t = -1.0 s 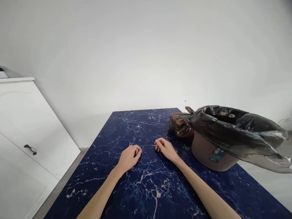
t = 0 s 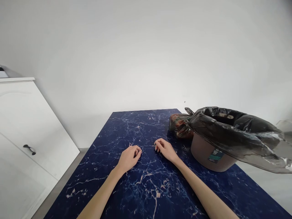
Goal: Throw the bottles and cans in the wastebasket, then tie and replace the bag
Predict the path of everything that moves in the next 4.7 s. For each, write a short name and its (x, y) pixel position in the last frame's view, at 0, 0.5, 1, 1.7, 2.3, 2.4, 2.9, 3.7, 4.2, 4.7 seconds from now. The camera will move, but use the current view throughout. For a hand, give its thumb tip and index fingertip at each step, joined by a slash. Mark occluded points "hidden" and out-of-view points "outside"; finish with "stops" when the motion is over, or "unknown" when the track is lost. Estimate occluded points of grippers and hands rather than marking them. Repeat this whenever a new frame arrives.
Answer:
black plastic trash bag: (180, 125) (180, 125) (180, 125) (180, 125) (181, 122) (180, 121) (170, 129) (156, 142) (149, 144) (144, 146)
left hand: (142, 151)/(140, 155) (142, 151)/(141, 155) (142, 151)/(141, 155) (141, 151)/(140, 155) (141, 151)/(140, 155) (141, 151)/(140, 155) (141, 151)/(140, 155) (140, 146)/(141, 146) (130, 136)/(128, 136) (113, 144)/(103, 138)
right hand: (155, 142)/(155, 145) (155, 142)/(155, 145) (155, 142)/(155, 145) (158, 140)/(157, 142) (173, 122)/(179, 115) (170, 124)/(174, 117) (171, 129)/(173, 123) (154, 151)/(153, 146) (154, 155)/(152, 149) (157, 165)/(157, 164)

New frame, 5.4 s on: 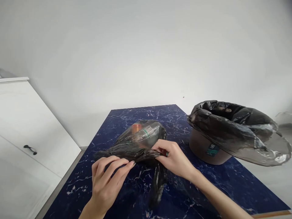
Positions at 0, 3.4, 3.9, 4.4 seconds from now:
black plastic trash bag: (141, 145) (138, 173) (142, 168) (140, 169)
right hand: (153, 153)/(157, 159) (163, 138)/(162, 137) (163, 138)/(164, 141) (162, 139)/(164, 142)

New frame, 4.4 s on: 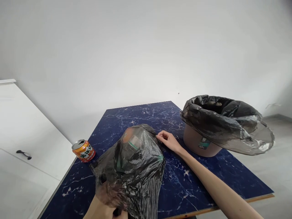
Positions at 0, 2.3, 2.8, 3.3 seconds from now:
right hand: (157, 136)/(158, 139) (166, 129)/(166, 132) stops

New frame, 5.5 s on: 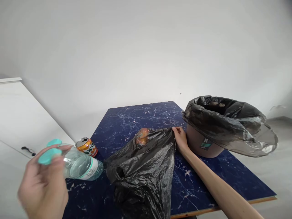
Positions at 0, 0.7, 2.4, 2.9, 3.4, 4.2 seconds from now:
black plastic trash bag: (145, 169) (146, 170) (144, 159) (145, 160) (146, 163) (145, 163)
clear bottle with teal cap: (77, 165) (98, 133) (93, 132) stops
orange drink can: (143, 136) (143, 136) hidden (139, 141) (89, 160) (100, 146)
left hand: (69, 151)/(63, 141) (96, 118)/(91, 117) unknown
right hand: (173, 127)/(173, 129) (172, 128)/(172, 130) (170, 127)/(171, 129) (166, 130)/(168, 133) (170, 129)/(171, 132) (169, 130)/(171, 132)

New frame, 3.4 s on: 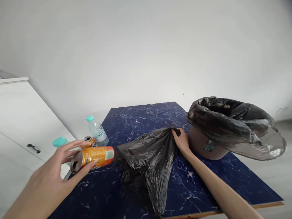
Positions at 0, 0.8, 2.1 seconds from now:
black plastic trash bag: (148, 163) (147, 163) (150, 185)
orange drink can: (94, 158) (104, 145) (103, 144)
left hand: (91, 160)/(84, 143) (110, 138)/(107, 129) (139, 187)/(139, 188)
right hand: (173, 130)/(174, 132) (172, 130)/(173, 133) (180, 168)/(173, 160)

